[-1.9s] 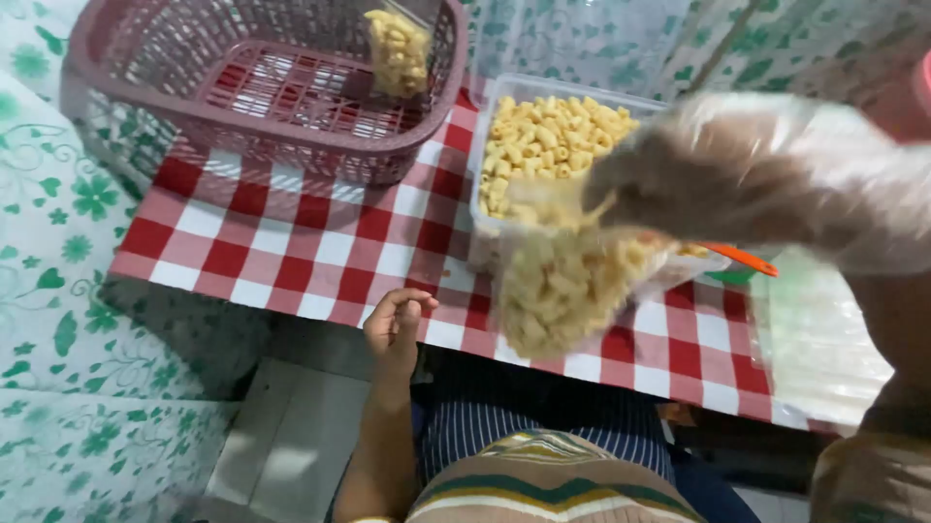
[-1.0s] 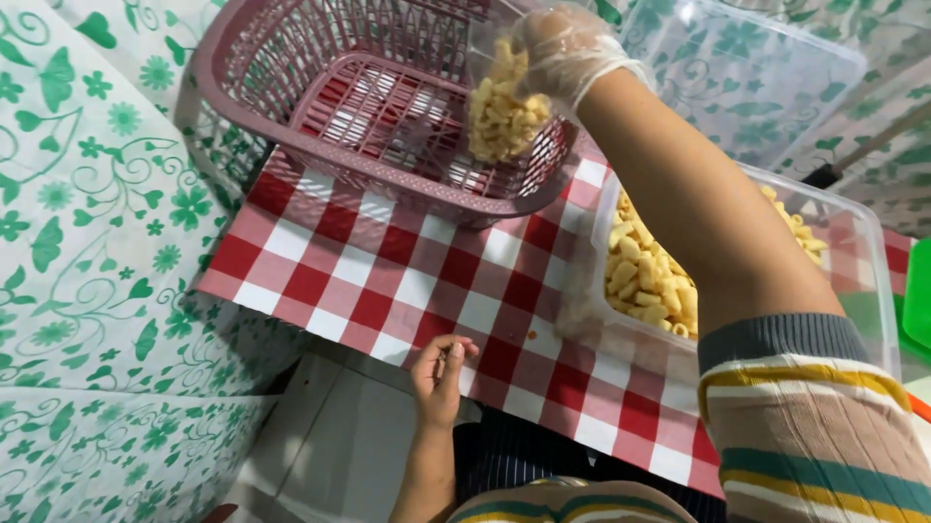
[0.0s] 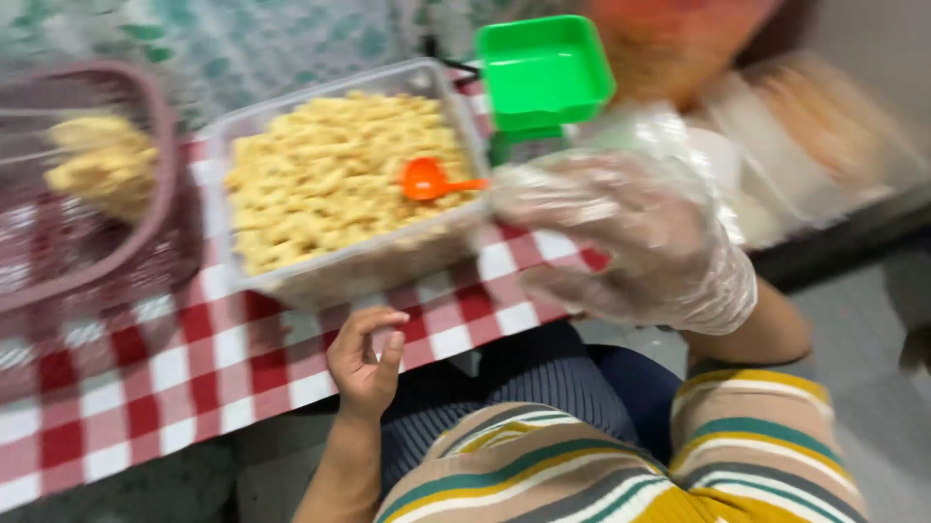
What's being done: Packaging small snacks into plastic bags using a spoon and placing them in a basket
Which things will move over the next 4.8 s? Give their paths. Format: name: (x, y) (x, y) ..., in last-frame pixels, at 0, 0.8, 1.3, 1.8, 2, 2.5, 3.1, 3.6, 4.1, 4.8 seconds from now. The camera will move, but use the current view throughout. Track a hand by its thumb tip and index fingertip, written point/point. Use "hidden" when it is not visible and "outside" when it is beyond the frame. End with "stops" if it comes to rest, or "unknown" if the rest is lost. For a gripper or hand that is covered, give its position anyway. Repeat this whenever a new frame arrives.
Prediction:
clear plastic zip bag: hidden (655, 178) (648, 178) (690, 233) (623, 263) (456, 333) (408, 347) (414, 327) (406, 328) (400, 339)
left hand: (397, 333)/(400, 323) (641, 255)/(639, 208) (632, 222)/(630, 217) (658, 242)/(655, 242) (570, 271)/(562, 253) (528, 359)/(382, 289) (512, 380)/(430, 288) (520, 358)/(446, 277) (520, 352)/(450, 288) (516, 362)/(455, 303)
right hand: (523, 276)/(512, 205) (675, 230)/(697, 186) (666, 224)/(691, 172) (702, 246)/(694, 228) (707, 248)/(678, 244) (474, 342)/(469, 318) (461, 319)/(432, 313) (460, 303)/(428, 310) (468, 310)/(432, 307) (466, 317)/(441, 321)

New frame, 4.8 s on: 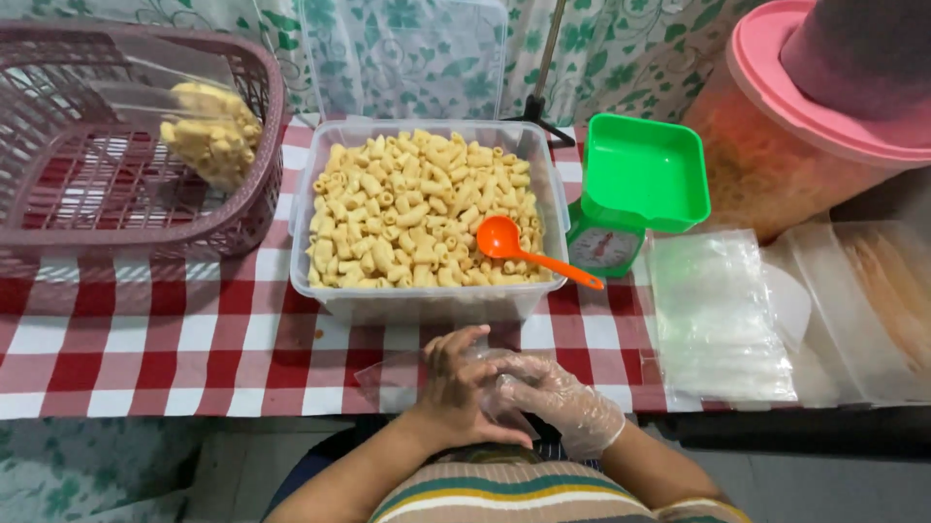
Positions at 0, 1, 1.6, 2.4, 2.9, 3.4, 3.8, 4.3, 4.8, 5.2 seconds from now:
clear plastic zip bag: (431, 382) (422, 370) (421, 380) (422, 364) (424, 358) (425, 358) (424, 355) (425, 353) (438, 362) (456, 361)
left hand: (531, 442)/(492, 366) (523, 427)/(494, 349) (515, 444)/(505, 360) (516, 417)/(503, 344) (512, 405)/(490, 355) (499, 399)/(477, 315) (516, 387)/(513, 322) (512, 373)/(536, 340) (497, 369)/(521, 337) (516, 394)/(519, 337)
right hand: (499, 384)/(474, 377) (489, 366)/(465, 360) (488, 384)/(474, 383) (482, 369)/(484, 374) (491, 357)/(477, 330) (528, 346)/(523, 337) (484, 372)/(466, 352) (468, 345)/(446, 309) (482, 362)/(465, 318) (505, 398)/(491, 389)

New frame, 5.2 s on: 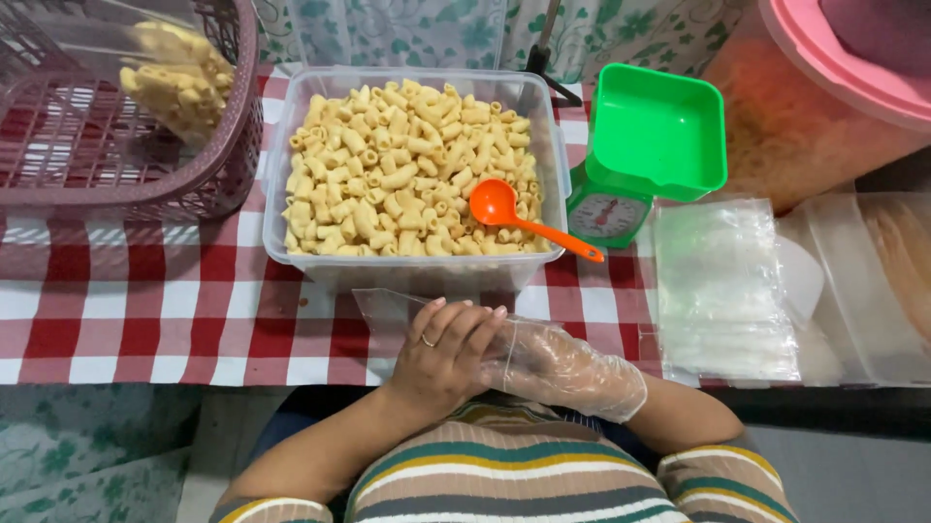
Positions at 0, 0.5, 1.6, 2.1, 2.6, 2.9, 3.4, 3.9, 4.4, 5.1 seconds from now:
clear plastic zip bag: (436, 337) (429, 325) (375, 303) (380, 306) (380, 304) (377, 302) (377, 302) (376, 305) (376, 301) (400, 258)
orange plastic spoon: (519, 219) (519, 219) (492, 130) (479, 201) (479, 184) (490, 185) (494, 197) (490, 184) (490, 171) (541, 111)
left hand: (501, 372)/(505, 312) (448, 382)/(410, 278) (397, 360)/(358, 256) (404, 355)/(362, 251) (405, 353)/(362, 252) (404, 353)/(362, 250) (405, 350)/(363, 248) (408, 349)/(362, 246) (411, 358)/(348, 237) (405, 294)/(419, 196)
right hand: (487, 378)/(473, 368) (555, 232)/(571, 190) (493, 148)/(467, 106) (474, 214)/(486, 216) (471, 198)/(467, 193) (492, 163)/(483, 172) (480, 172)/(473, 189) (496, 141)/(497, 153) (514, 138)/(514, 127) (585, 61)/(583, 42)

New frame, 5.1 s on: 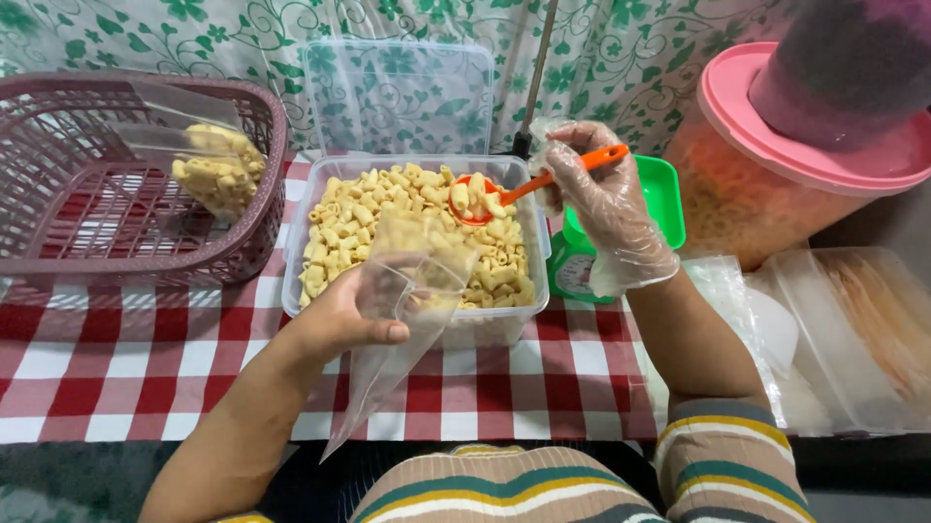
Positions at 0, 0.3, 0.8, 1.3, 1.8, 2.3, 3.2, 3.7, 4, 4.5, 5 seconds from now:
clear plastic zip bag: (404, 312) (422, 303) (425, 288) (423, 293) (417, 307) (415, 312) (413, 309) stops
orange plastic spoon: (521, 189) (533, 158) (500, 182) (486, 212) (493, 220) (486, 255) (486, 244) (489, 248) stops
left hand: (408, 343)/(421, 260) (422, 307)/(445, 255) (413, 272)/(445, 250) (398, 281)/(447, 241) (381, 315)/(436, 245) (375, 329)/(441, 250) (376, 327)/(443, 251) (372, 323)/(443, 250) stops
right hand: (553, 151)/(552, 136) (568, 116)/(567, 98) (514, 180)/(512, 159) (490, 247)/(475, 247) (483, 226)/(473, 211) (475, 249)/(467, 239) (493, 222)/(482, 215) (494, 221)/(485, 215) (494, 219)/(485, 213) (492, 222)/(484, 214) (501, 219)/(494, 205)

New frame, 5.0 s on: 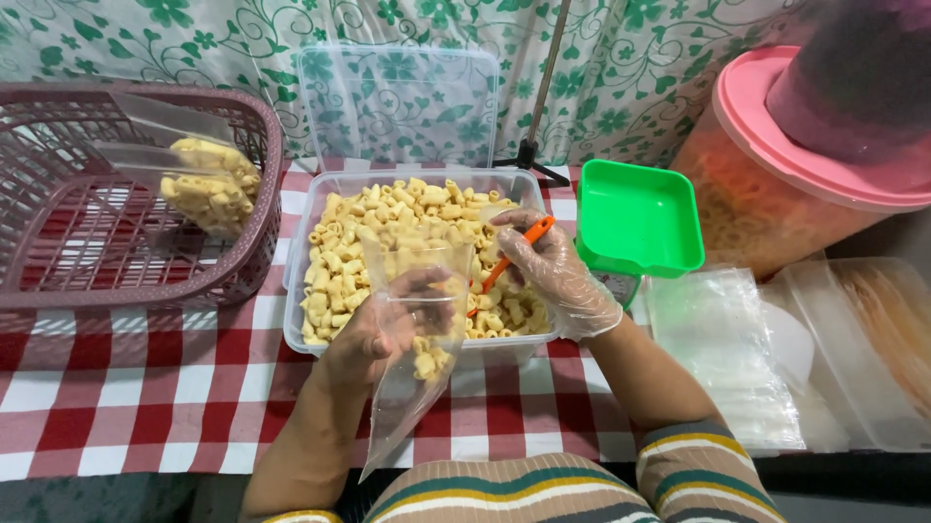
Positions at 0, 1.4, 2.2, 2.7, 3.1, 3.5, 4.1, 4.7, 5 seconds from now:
clear plastic zip bag: (416, 334) (452, 323) (443, 325) (439, 328) stops
orange plastic spoon: (498, 269) (556, 173) (500, 249) (517, 259) (481, 295) (487, 278) (500, 276) (501, 267) (503, 267)
left hand: (374, 356)/(443, 270) (431, 331)/(476, 265) (420, 321)/(471, 262) (409, 329)/(469, 267) (409, 327)/(468, 263) stops
right hand: (506, 236)/(498, 221) (590, 142)/(599, 109) (533, 273)/(522, 260) (504, 253)/(498, 242) (464, 248)/(441, 262) (472, 274)/(449, 264) (497, 238)/(485, 227) (508, 237)/(498, 228) (512, 235)/(502, 224)

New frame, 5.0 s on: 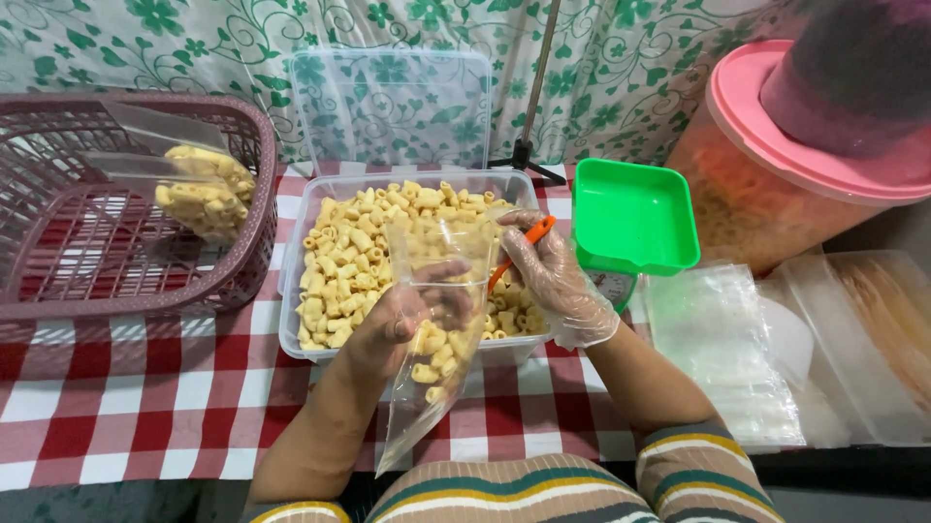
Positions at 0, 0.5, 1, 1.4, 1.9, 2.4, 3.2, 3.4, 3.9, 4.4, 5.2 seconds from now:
orange plastic spoon: (502, 269) (505, 258) (543, 194) (531, 172) (493, 252) (533, 211) (485, 277) (482, 279) (485, 280) (493, 279) (490, 274)
left hand: (401, 332)/(461, 265) (402, 328)/(463, 264) (400, 320)/(461, 264) (419, 320)/(467, 278) (415, 318)/(464, 275) (406, 329)/(466, 270) (402, 326)/(464, 270) stops
right hand: (510, 237)/(500, 225) (524, 222)/(518, 207) (580, 154)/(584, 132) (574, 125)/(575, 103) (516, 267)/(514, 266) (549, 217)/(543, 216) (493, 273)/(484, 274) (494, 275)/(479, 275) (484, 266)/(471, 264) (494, 279)/(481, 278) (474, 278)/(471, 274)

